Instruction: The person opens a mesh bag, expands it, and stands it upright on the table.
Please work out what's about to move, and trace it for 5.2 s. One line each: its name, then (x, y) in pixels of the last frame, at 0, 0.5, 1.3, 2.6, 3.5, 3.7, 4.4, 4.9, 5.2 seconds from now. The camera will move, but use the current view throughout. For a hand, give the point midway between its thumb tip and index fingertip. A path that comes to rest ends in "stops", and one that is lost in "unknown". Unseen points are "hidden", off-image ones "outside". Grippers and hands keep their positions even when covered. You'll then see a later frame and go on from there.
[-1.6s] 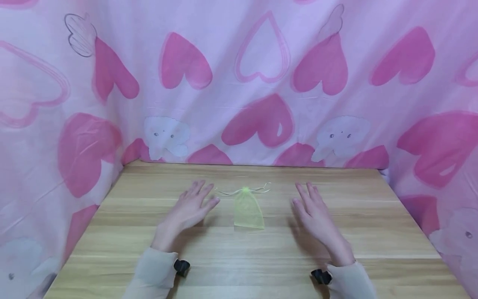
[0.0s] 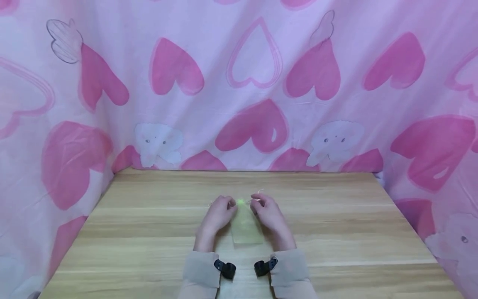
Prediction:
yellow mesh drawstring bag: (245, 223) (244, 223) (244, 214) stops
left hand: (237, 208) (240, 204) (240, 189) stops

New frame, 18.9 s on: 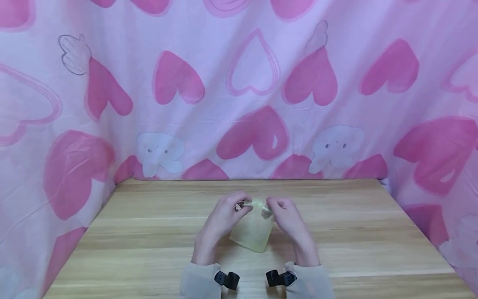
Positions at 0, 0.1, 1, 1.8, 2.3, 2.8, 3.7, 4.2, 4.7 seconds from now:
yellow mesh drawstring bag: (253, 226) (252, 227) (251, 235) (255, 235) (257, 222) (259, 205) (265, 205) (263, 204) (261, 200)
left hand: (253, 208) (252, 207) (248, 209) (259, 213) (253, 190) (258, 205) (259, 210) (256, 209) (257, 204)
right hand: (266, 208) (264, 209) (259, 212) (269, 212) (270, 206) (265, 200) (282, 199) (281, 202) (274, 200)

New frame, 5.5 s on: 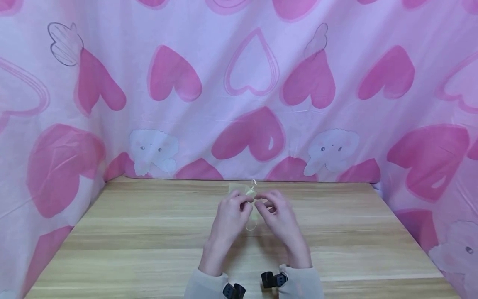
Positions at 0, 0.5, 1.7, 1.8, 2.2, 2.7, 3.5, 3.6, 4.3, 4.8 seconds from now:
yellow mesh drawstring bag: (247, 203) (251, 203) (248, 226) (249, 225) (245, 215) (241, 203) (255, 203) (256, 202) (256, 201) (251, 199)
left hand: (250, 203) (247, 205) (243, 204) (245, 208) (238, 200) (231, 190) (237, 192) (241, 194) (241, 200) (242, 201)
right hand: (257, 201) (263, 199) (265, 211) (266, 209) (270, 190) (255, 204) (268, 200) (269, 199) (278, 196) (266, 200)

